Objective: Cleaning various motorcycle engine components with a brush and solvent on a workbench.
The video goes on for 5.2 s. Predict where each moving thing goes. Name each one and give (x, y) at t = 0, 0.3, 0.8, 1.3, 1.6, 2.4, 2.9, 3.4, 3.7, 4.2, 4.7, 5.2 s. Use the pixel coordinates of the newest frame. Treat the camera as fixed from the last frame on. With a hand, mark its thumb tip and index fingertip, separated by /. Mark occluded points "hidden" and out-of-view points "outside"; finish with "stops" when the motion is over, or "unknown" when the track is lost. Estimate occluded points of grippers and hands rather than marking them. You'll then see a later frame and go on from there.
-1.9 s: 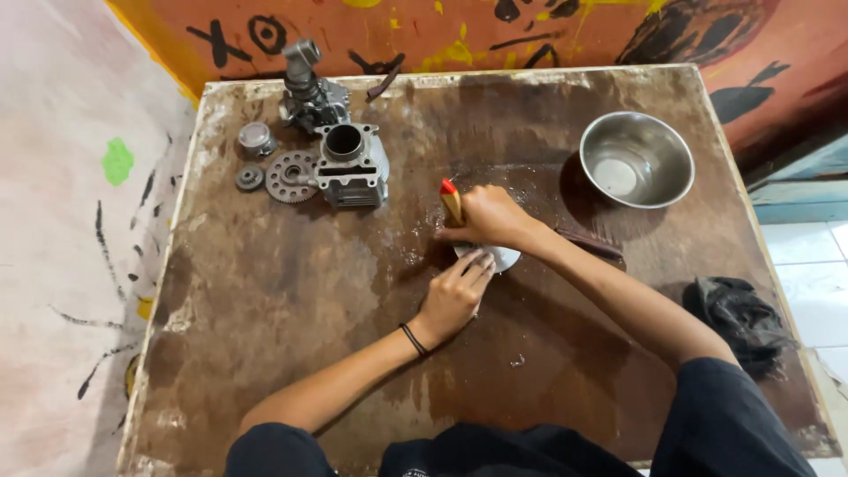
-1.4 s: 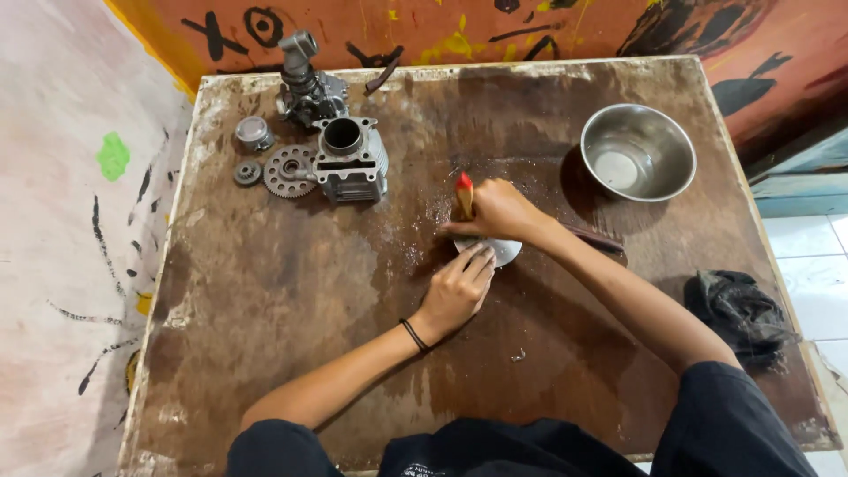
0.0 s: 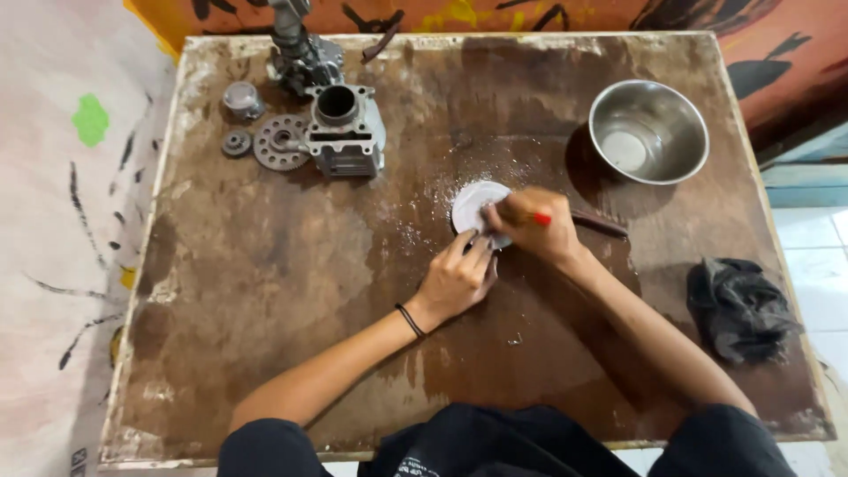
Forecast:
wooden paintbrush with red tip: (517, 216) (518, 240) (501, 260) (511, 230) (514, 241) (499, 229) (508, 214) (512, 218) (517, 205) (536, 195) (544, 199) (532, 218)
left hand: (491, 262)/(486, 245) (482, 253)/(475, 257) (529, 169)/(532, 149) (524, 190)/(525, 185) (524, 187)/(524, 183) (523, 194)/(513, 190) (528, 195)/(513, 190) (525, 194)/(517, 187) (528, 189)/(515, 183) stops
right hand: (489, 194)/(517, 207) (494, 216)/(515, 221) (476, 236)/(491, 236) (488, 227)/(503, 219) (489, 225)/(511, 222) (480, 221)/(495, 215) (471, 223)/(494, 226) (474, 230)/(494, 232) (488, 207)/(511, 210) (504, 203)/(521, 200) (501, 210)/(512, 205) (493, 231)/(498, 223)

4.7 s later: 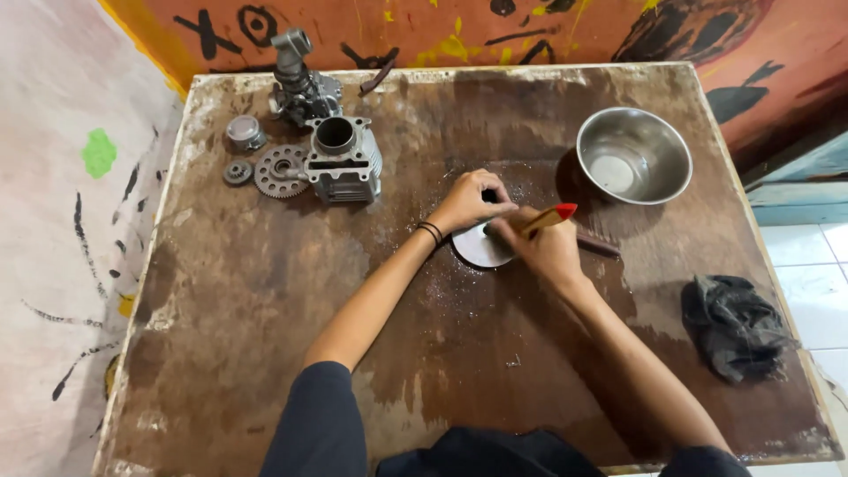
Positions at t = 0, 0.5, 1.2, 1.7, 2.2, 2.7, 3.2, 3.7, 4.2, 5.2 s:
wooden paintbrush with red tip: (533, 225) (522, 243) (524, 242) (533, 231) (521, 248) (516, 260) (519, 248) (530, 234) (613, 202) (534, 233)
left hand: (515, 213)/(504, 206) (515, 213)/(504, 207) (515, 214)/(506, 208) (514, 214)/(503, 208) (513, 212)/(503, 207) (514, 214)/(503, 207) (513, 211)/(501, 205) (513, 212)/(502, 206) (513, 206)/(500, 203) (499, 278)/(485, 240)
right hand: (491, 237)/(502, 231) (484, 257)/(489, 249) (491, 237)/(502, 234) (492, 239)/(503, 231) (479, 257)/(490, 253) (487, 248)/(497, 243) (478, 259)/(486, 248) (500, 222)/(512, 217) (554, 203)/(563, 197) (508, 236)/(512, 225)

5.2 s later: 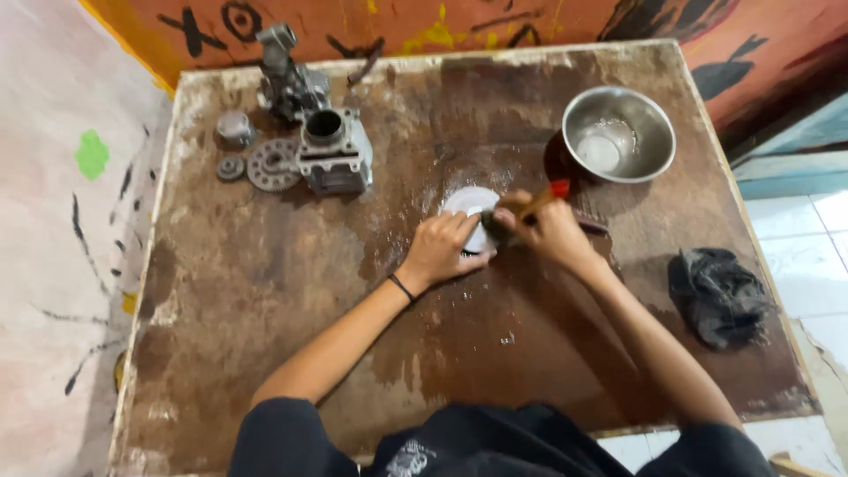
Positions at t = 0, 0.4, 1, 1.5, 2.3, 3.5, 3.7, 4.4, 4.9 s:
wooden paintbrush with red tip: (526, 208) (525, 193) (503, 174) (510, 166) (472, 173) (446, 186) (448, 187) (489, 169) (547, 195)
right hand: (500, 212)/(505, 200) (502, 199)/(507, 191) (483, 181)/(490, 173) (487, 175)/(503, 174) (456, 181)/(469, 174) (437, 197)/(458, 192) (436, 197)/(455, 191) (470, 182)/(478, 179) (521, 194)/(523, 191)

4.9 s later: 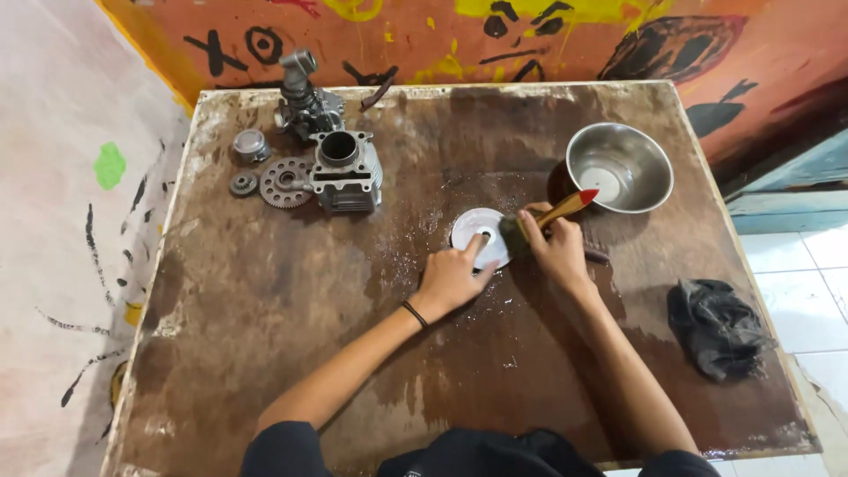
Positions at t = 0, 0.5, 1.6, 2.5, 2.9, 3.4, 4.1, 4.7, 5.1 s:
wooden paintbrush with red tip: (546, 217) (512, 259) (489, 259) (457, 259) (491, 238) (495, 258) (494, 236) (494, 235) (494, 244)
left hand: (496, 261)/(482, 237) (473, 276)/(472, 200) (474, 272)/(473, 207) (469, 270)/(464, 184) stops
right hand: (520, 216)/(522, 214) (501, 258)/(498, 243) (478, 264)/(471, 244) (453, 257)/(457, 246) (474, 246)/(472, 233) (482, 259)/(478, 243) (479, 248)/(478, 236) (478, 249)/(475, 233) (480, 239)/(479, 229)

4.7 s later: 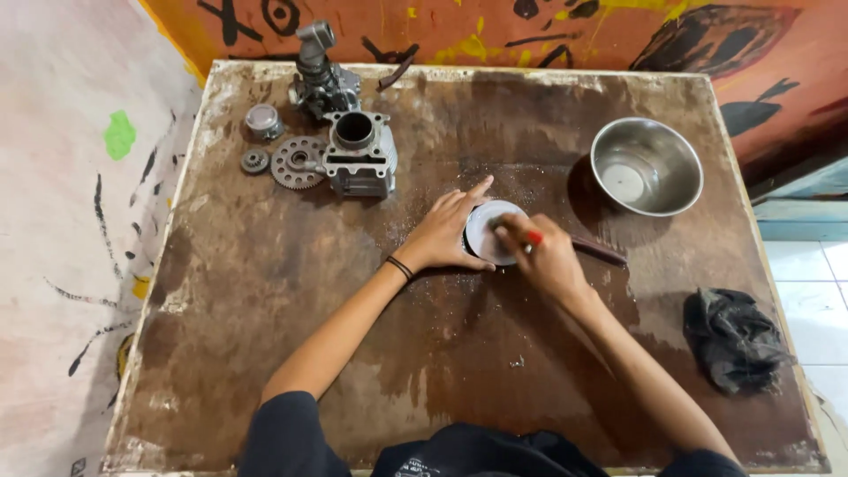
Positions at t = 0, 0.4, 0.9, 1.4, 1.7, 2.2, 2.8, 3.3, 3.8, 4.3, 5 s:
wooden paintbrush with red tip: (515, 232) (515, 241) (541, 207) (543, 195) (541, 198) (534, 195) (496, 186) (487, 197) (499, 184) (497, 233) (543, 223)
right hand: (498, 245)/(496, 229) (500, 235)/(500, 224) (523, 207)/(527, 201) (519, 199)/(526, 193) (518, 201)/(524, 192) (519, 195)/(526, 186) (489, 196)/(500, 189) (474, 211)/(490, 207) (481, 202)/(494, 198) (483, 236)/(487, 222) (525, 232)/(525, 225)

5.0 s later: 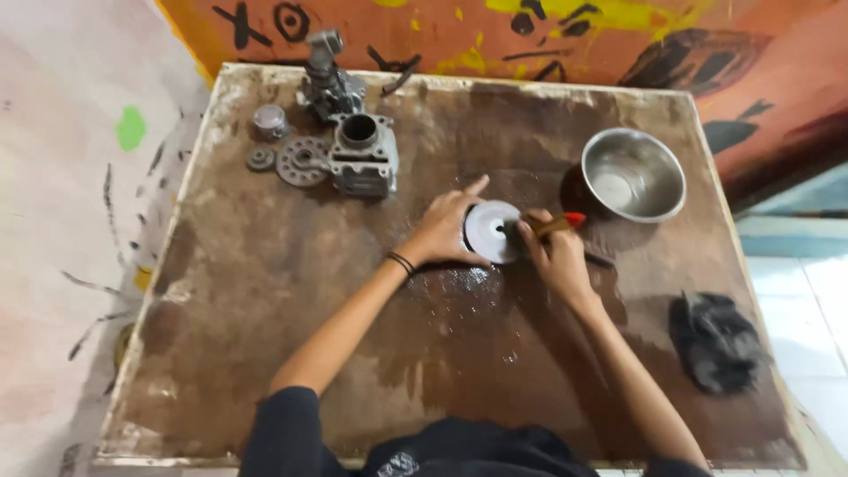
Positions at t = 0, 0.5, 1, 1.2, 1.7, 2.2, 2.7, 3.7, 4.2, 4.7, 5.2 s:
wooden paintbrush with red tip: (543, 229) (528, 254) (526, 235) (525, 240) (512, 263) (528, 237) (515, 241) (533, 247) (537, 228) (547, 205) (555, 197)
right hand: (526, 238)/(526, 231) (514, 248)/(514, 236) (510, 241)/(510, 226) (507, 245)/(506, 230) (499, 263)/(498, 246) (512, 246)/(510, 233) (501, 253)/(499, 238) (520, 241)/(522, 229) (520, 226)/(522, 218) (526, 207)/(531, 203) (530, 201)/(535, 198)

